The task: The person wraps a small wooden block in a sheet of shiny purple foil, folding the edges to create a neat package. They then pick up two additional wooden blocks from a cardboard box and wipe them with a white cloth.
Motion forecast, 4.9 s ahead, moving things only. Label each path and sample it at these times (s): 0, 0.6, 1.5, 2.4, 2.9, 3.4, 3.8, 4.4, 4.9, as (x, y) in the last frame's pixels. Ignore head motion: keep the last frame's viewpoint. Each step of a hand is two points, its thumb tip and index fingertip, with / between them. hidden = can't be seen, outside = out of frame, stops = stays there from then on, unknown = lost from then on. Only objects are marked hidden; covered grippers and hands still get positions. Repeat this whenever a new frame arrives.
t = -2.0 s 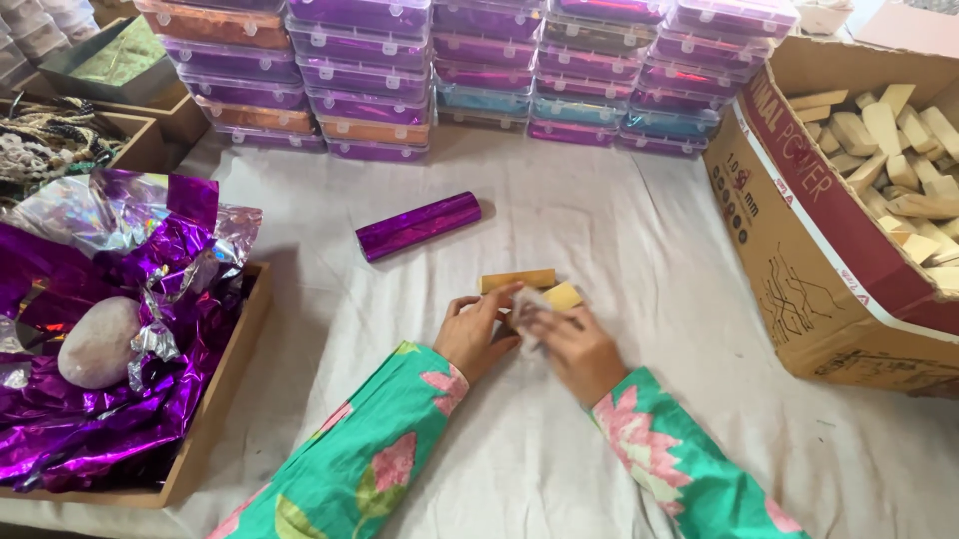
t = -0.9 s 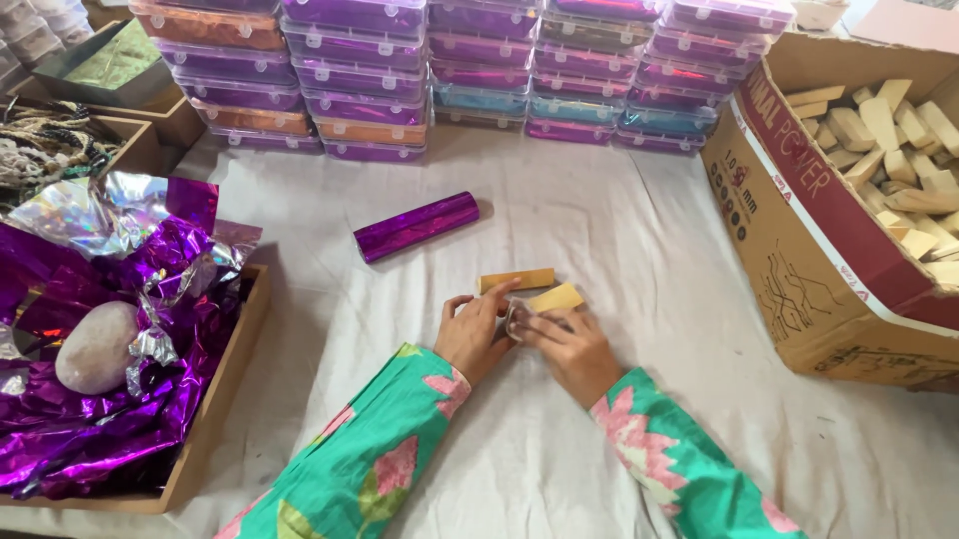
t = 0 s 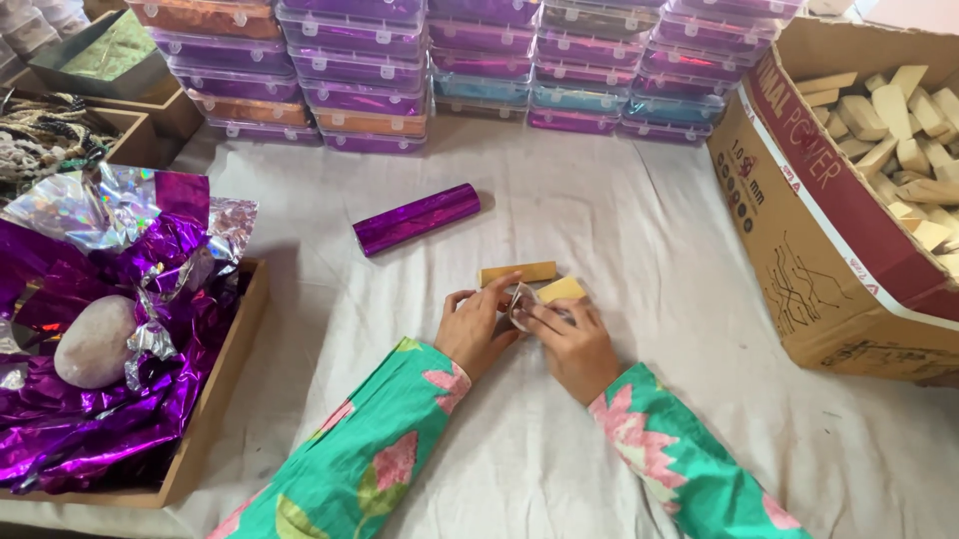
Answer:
left hand: (519, 336)/(516, 272) (516, 336)/(515, 273) (516, 337)/(514, 274) (515, 336)/(514, 274) (516, 337)/(514, 275) (517, 338)/(514, 274) (516, 337)/(513, 273) (514, 337)/(511, 271) (526, 336)/(512, 296)

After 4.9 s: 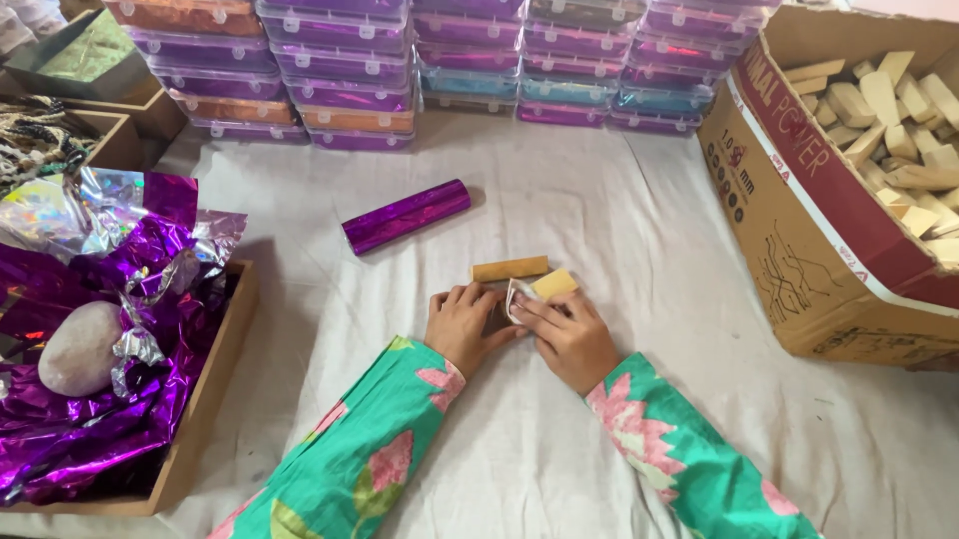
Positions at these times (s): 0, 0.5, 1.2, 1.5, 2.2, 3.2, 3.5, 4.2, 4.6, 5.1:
small white cloth: (518, 301) (520, 299) (557, 274) (553, 279) (514, 310) (550, 281) (529, 289) (564, 271) (549, 278) (540, 284)
right hand: (542, 331)/(519, 308) (542, 328)/(521, 307) (572, 306)/(550, 279) (570, 308)/(545, 283) (539, 338)/(513, 317) (565, 315)/(543, 291) (551, 323)/(529, 299) (579, 303)/(560, 272) (566, 313)/(544, 283) (559, 315)/(538, 290)

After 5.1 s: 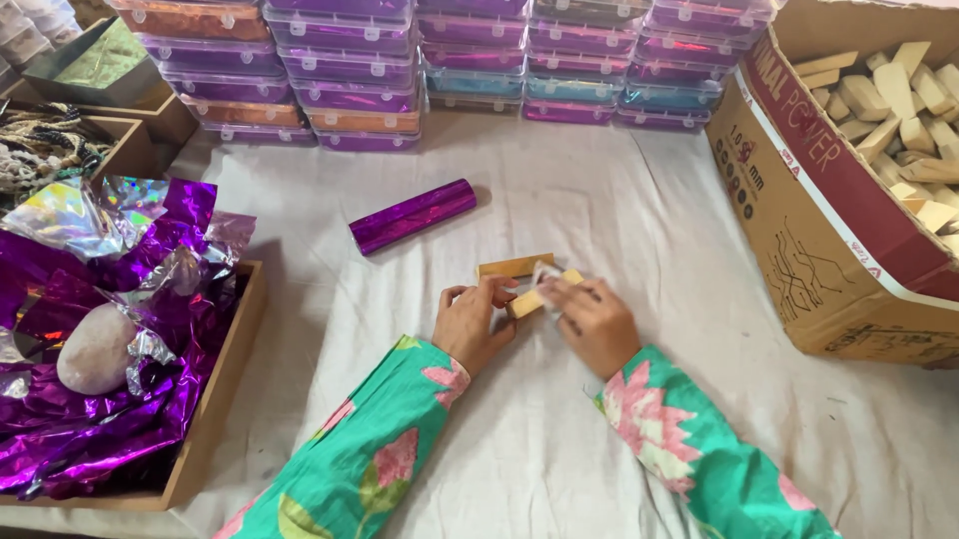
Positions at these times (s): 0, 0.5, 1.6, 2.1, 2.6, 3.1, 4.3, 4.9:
small white cloth: (545, 281) (538, 284) (542, 284) (569, 273) (524, 314) (524, 310) (525, 307) (525, 316)
right hand: (565, 313)/(543, 288) (535, 323)/(535, 291) (564, 318)/(540, 296) (585, 303)/(564, 273) (550, 340)/(528, 314) stops

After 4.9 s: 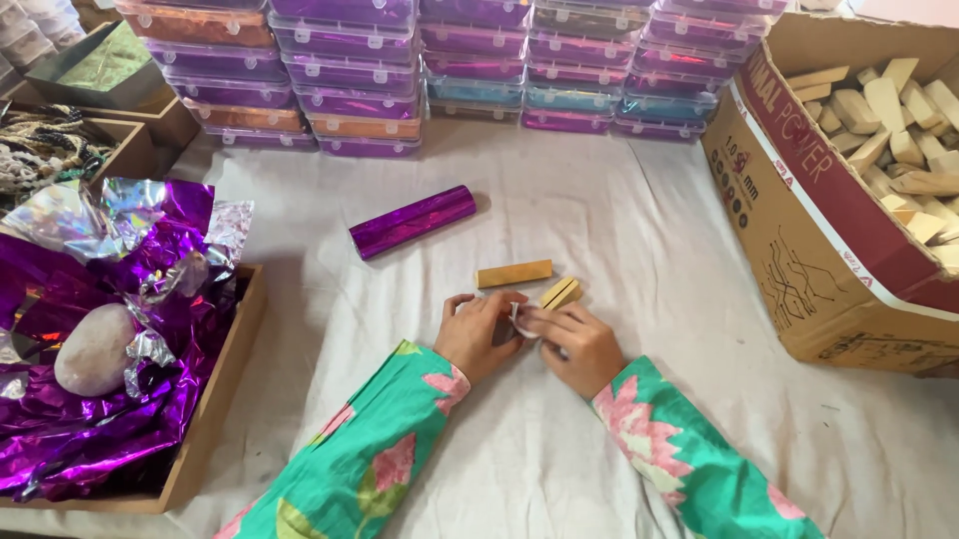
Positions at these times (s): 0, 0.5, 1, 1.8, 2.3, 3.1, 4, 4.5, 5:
small white cloth: (523, 320) (552, 307) (551, 316) (561, 292) (560, 285) (554, 285) (564, 276) (551, 281) (553, 283)
left hand: (521, 342)/(520, 298) (526, 340)/(515, 312) (529, 343)/(519, 307) (509, 325)/(512, 298) (530, 338)/(521, 317) stops
right hand: (547, 340)/(525, 317) (543, 333)/(541, 301) (543, 337)/(543, 311) (577, 308)/(559, 287) (578, 307)/(559, 285) (568, 316)/(549, 289) (577, 309)/(554, 280) (567, 315)/(543, 286) (570, 319)/(549, 293)

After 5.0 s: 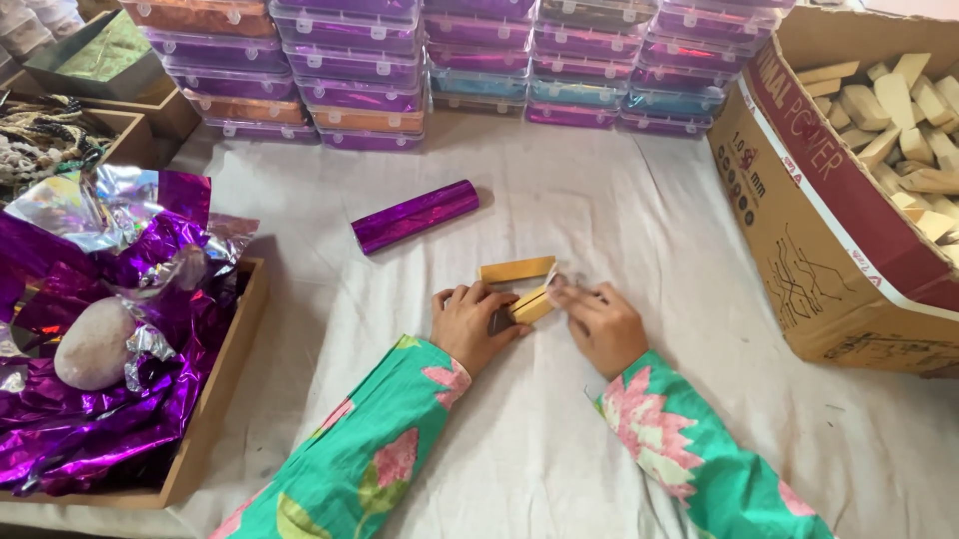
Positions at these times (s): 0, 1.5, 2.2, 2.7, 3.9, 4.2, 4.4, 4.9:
small white cloth: (556, 280) (544, 285) (542, 293) (573, 273) (523, 308) (557, 282) (532, 296) (525, 299)
right hand: (572, 316)/(551, 290) (562, 315)/(539, 290) (562, 326)/(538, 301) (587, 301)/(568, 274) (550, 336)/(523, 317) (573, 312)/(551, 286) (556, 325)/(532, 303) (548, 329)/(523, 306)

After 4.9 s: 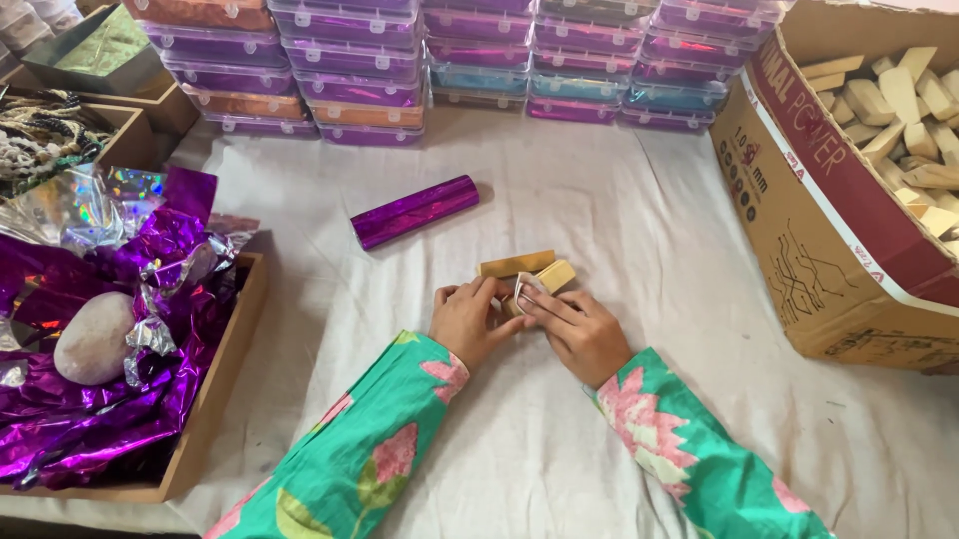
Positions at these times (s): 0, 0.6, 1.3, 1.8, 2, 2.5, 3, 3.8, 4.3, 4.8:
small white cloth: (526, 293) (563, 289) (608, 273) (559, 297) (559, 299) (522, 312) (516, 316) (565, 279) (547, 288) (549, 287)
pale slotted wooden block: (539, 287) (534, 299) (586, 271) stops
tan slotted wooden block: (517, 264) (517, 264) (506, 263) (490, 257) (514, 280) (548, 298) (545, 298) (539, 301) stops
left hand: (527, 318)/(508, 297) (516, 308)/(517, 287) (491, 304)/(499, 273) (482, 283)/(473, 263) (501, 295)/(490, 284) (520, 327)/(520, 299) (521, 325)/(515, 304) (529, 329)/(514, 304) stops
right hand: (549, 324)/(524, 301) (559, 302)/(556, 277) (606, 279)/(600, 257) (561, 313)/(549, 298) (559, 317)/(548, 295) (545, 332)/(525, 313) (539, 337)/(519, 317) (578, 302)/(559, 281) (562, 314)/(540, 289) (563, 310)/(542, 283)

